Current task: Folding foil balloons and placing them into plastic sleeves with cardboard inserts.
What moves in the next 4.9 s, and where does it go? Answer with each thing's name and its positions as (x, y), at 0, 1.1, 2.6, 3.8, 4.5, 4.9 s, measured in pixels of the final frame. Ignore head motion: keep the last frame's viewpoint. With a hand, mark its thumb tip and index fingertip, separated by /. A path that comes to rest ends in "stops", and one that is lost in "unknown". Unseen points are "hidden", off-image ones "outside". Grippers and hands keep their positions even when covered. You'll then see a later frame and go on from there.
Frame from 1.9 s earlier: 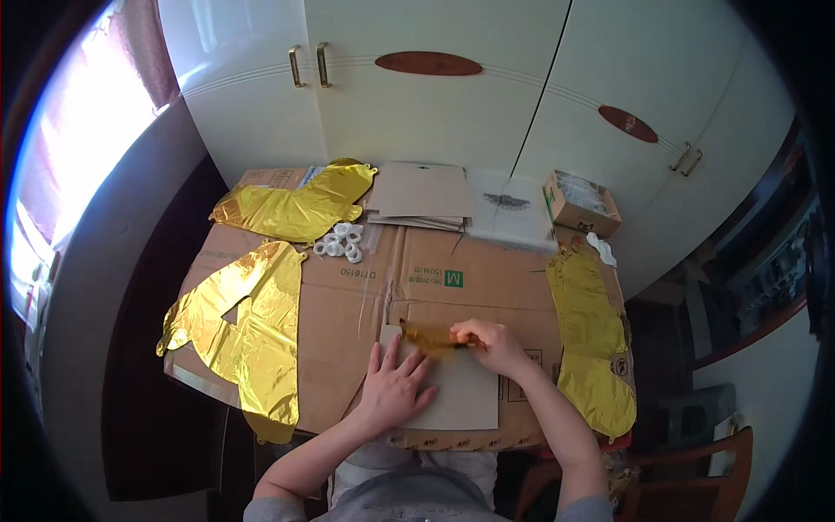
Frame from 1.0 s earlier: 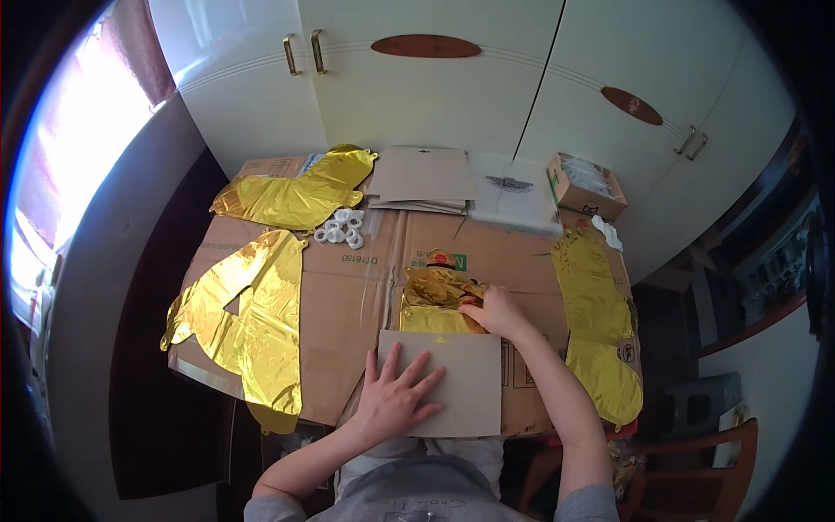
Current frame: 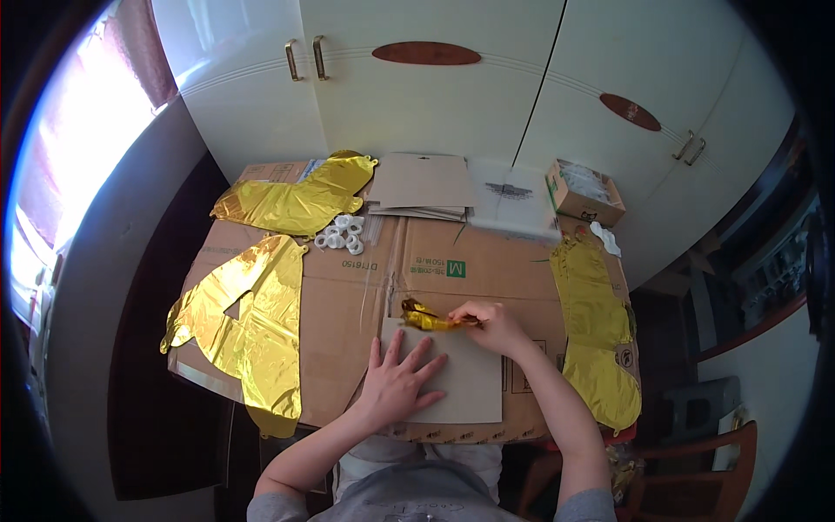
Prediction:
gold foil balloon: (431, 317) (434, 353) (441, 356) (445, 360) (442, 363) (443, 369)
cardboard insert with hang hole: (442, 372) (441, 375) (441, 375) (441, 375) (471, 422) (580, 395)
left hand: (441, 394)/(442, 357) (394, 381)/(402, 366) (437, 371)/(417, 320) (456, 349)/(479, 327) stops
right hand: (463, 328)/(455, 317) (466, 355)/(456, 349) (455, 358)/(468, 323) (444, 420)/(455, 379) (497, 455)/(488, 445) (591, 438)/(586, 425)

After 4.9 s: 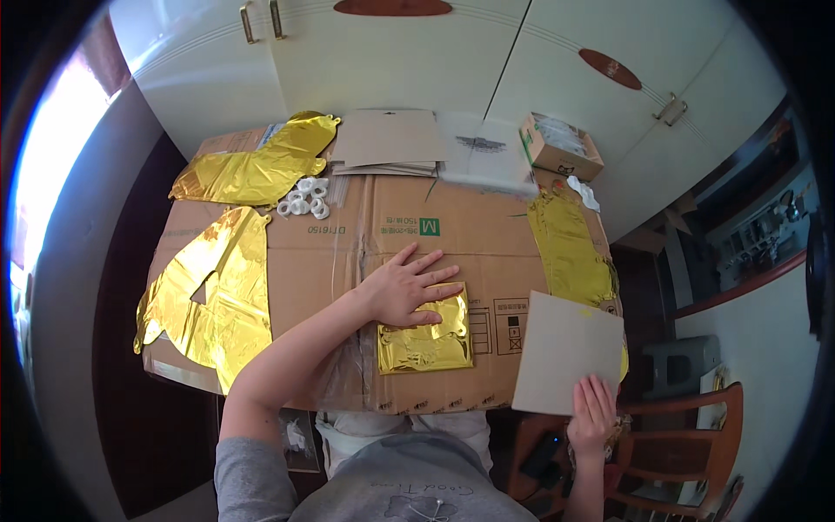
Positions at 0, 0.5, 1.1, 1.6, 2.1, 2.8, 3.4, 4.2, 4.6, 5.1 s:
gold foil balloon: (424, 334) (424, 335) (417, 335) (417, 334) (416, 333) (422, 330) (419, 332) (424, 375) (421, 391) (419, 317)
cardboard insert with hang hole: (569, 355) (545, 322) stops
left hand: (440, 318)/(460, 284) (435, 307)/(459, 285) (433, 304)/(458, 281) (435, 304)/(460, 280) (437, 306)/(460, 281) (436, 310)/(459, 281) (431, 319)/(459, 309) (405, 443)/(431, 380) (403, 426)/(421, 406) (378, 321)/(389, 313)
right hand: (583, 399)/(577, 386) (493, 369)/(498, 337) (422, 350)/(429, 327) (431, 326)/(433, 326) (428, 325)/(429, 324) (421, 366)/(421, 337) (417, 369)/(418, 335) (435, 416)/(426, 399) (436, 427)/(431, 415) (524, 344)/(541, 298)

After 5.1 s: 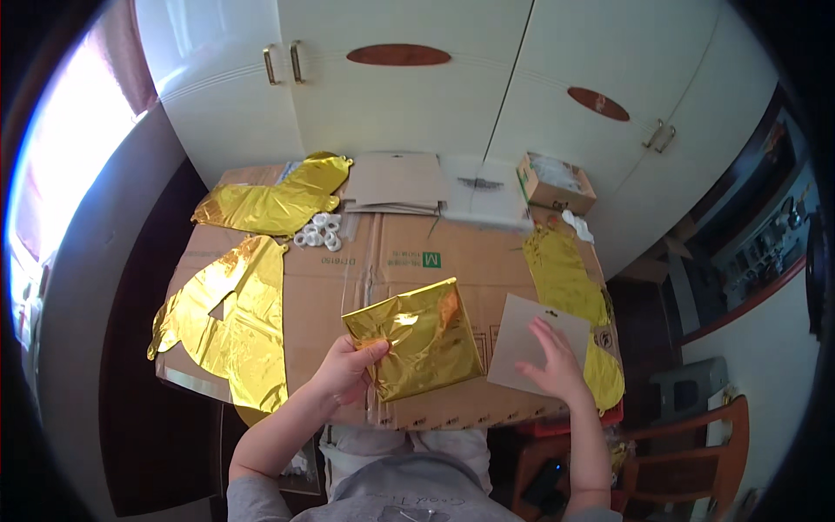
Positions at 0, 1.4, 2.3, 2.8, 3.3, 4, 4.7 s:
gold foil balloon: (417, 339) (413, 386) (420, 390) (420, 392) (419, 393) (402, 414) (367, 406)
cardboard insert with hang hole: (539, 345) (427, 374) (428, 386) (428, 390) (428, 391) (411, 409) (375, 401)
left hand: (380, 342)/(390, 335) (403, 408)/(405, 396) (366, 432)/(371, 435) (379, 436)/(387, 438) (387, 439)/(391, 442) (374, 441)/(388, 439) (349, 434)/(359, 436)
right hand: (517, 366)/(533, 324) (441, 408)/(459, 368) (443, 398)/(447, 361) (445, 397)/(442, 362) (443, 399)/(441, 362) (425, 415)/(409, 382) (559, 218)/(563, 214)

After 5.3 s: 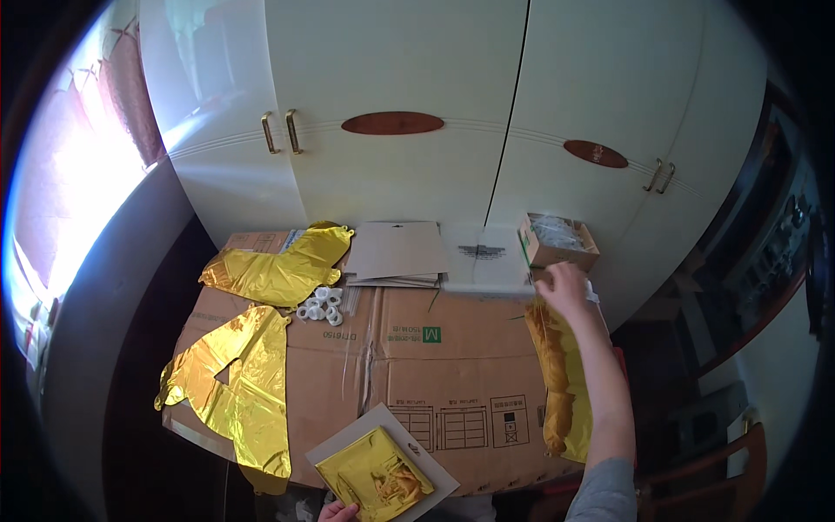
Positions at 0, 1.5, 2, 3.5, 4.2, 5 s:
gold foil balloon: (374, 475) (363, 453) (387, 461) (376, 448) (391, 436) (391, 441)
cardboard insert with hang hole: (382, 470) (369, 447) (390, 453) (388, 440) (396, 434) (396, 438)
clear plastic sleeve with printed text: (485, 260) (463, 367) (445, 376) (419, 408) (405, 418) (396, 437)
left hand: (352, 499)/(361, 499) (357, 491)/(363, 481) (378, 493)/(386, 488) (381, 480)/(389, 472) (391, 476)/(397, 473) (386, 503)/(397, 497)
right hand: (540, 285)/(550, 272) (453, 407)/(452, 403) (421, 407)/(423, 405) (400, 442)/(402, 440) (393, 466)/(392, 464) (389, 489)/(384, 477)

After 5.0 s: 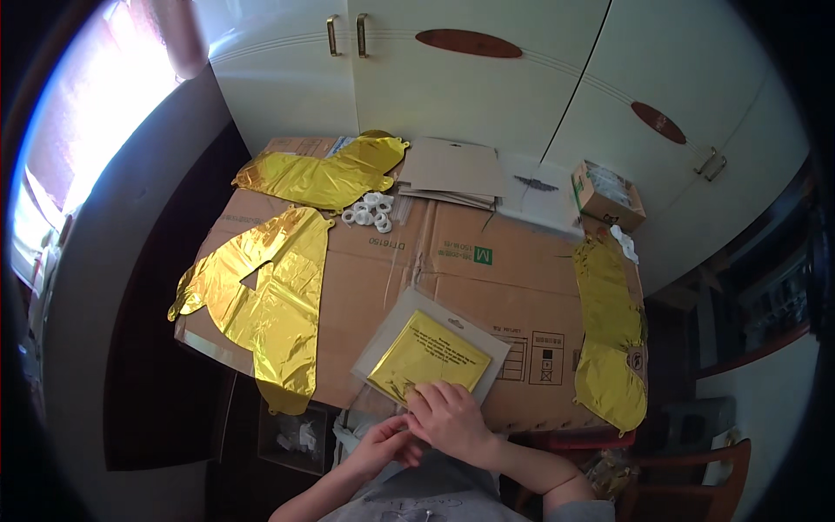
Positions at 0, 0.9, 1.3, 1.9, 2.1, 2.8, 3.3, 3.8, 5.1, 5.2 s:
gold foil balloon: (429, 363) (429, 354) (426, 349) (428, 346) (431, 340) (461, 294) (474, 285) (463, 286) (455, 312) (452, 319)
cardboard insert with hang hole: (434, 360) (433, 349) (428, 344) (430, 341) (433, 333) (459, 293) (471, 289) (461, 286) (454, 308) (453, 313)
clear plastic sleeve with printed text: (431, 360) (428, 352) (423, 346) (425, 343) (428, 337) (455, 294) (466, 288) (458, 285) (452, 310) (449, 316)
small white ribbon roll: hidden hidden hidden hidden hidden hidden (368, 207) (458, 307) hidden hidden
left hand: (408, 432)/(419, 426) (384, 428)/(398, 405) (390, 428)/(400, 397) (393, 421)/(397, 384) (402, 415)/(406, 376) (365, 256)/(364, 253) (374, 217)/(370, 217) (437, 324)/(446, 312) (453, 402)/(451, 357) (435, 415)/(435, 372)
right hand: (417, 416)/(416, 402) (409, 407)/(402, 385) (429, 400)/(422, 379) (436, 400)/(430, 385) (438, 392)/(431, 377) (490, 325)/(490, 324) (503, 313)/(503, 312) (495, 314)/(495, 314) (465, 364)/(460, 355) (462, 372)/(456, 364)

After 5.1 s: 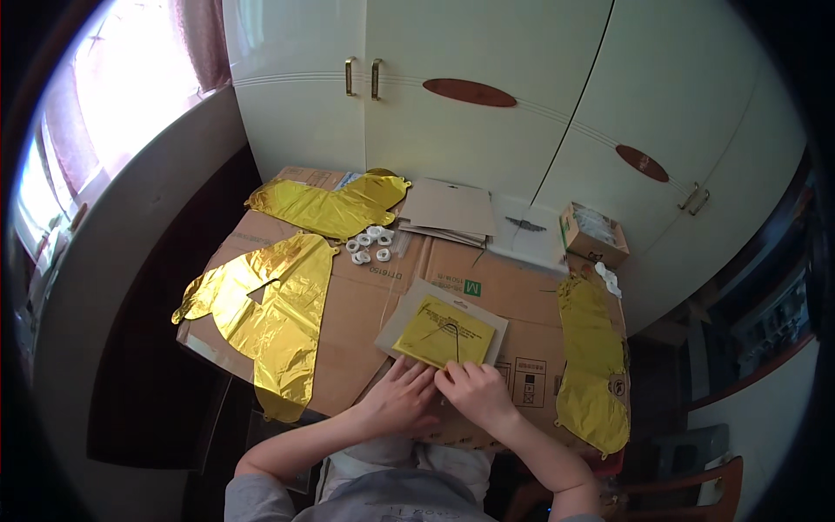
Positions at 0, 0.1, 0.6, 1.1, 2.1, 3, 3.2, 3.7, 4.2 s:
gold foil balloon: (445, 335) (442, 341) (449, 354) (447, 351) (447, 351) (447, 351) (447, 351) (476, 367) (486, 373)
cardboard insert with hang hole: (445, 331) (443, 336) (450, 347) (449, 348) (449, 348) (449, 348) (449, 348) (479, 362) (486, 366)
clear plastic sleeve with printed text: (442, 334) (439, 339) (446, 350) (444, 351) (444, 351) (444, 351) (444, 351) (474, 363) (482, 365)
clear plastic straw: hidden hidden hidden hidden (375, 399) (393, 355) (394, 350) (423, 366) (436, 367)
left hand: (440, 419)/(440, 377) (422, 431)/(424, 391) (380, 302)/(378, 294) (401, 241)/(395, 239) (360, 409)/(354, 406) (381, 386)/(375, 381) (379, 375)/(377, 367) (408, 406)/(420, 392) (417, 405)/(430, 392)
right hand: (452, 384)/(448, 376) (449, 391)/(444, 384) (438, 408)/(433, 389) (413, 375)/(432, 341) (405, 392)/(426, 344) (405, 389)/(401, 362) (405, 391)/(400, 364) (445, 408)/(434, 385) (434, 429)/(431, 415)

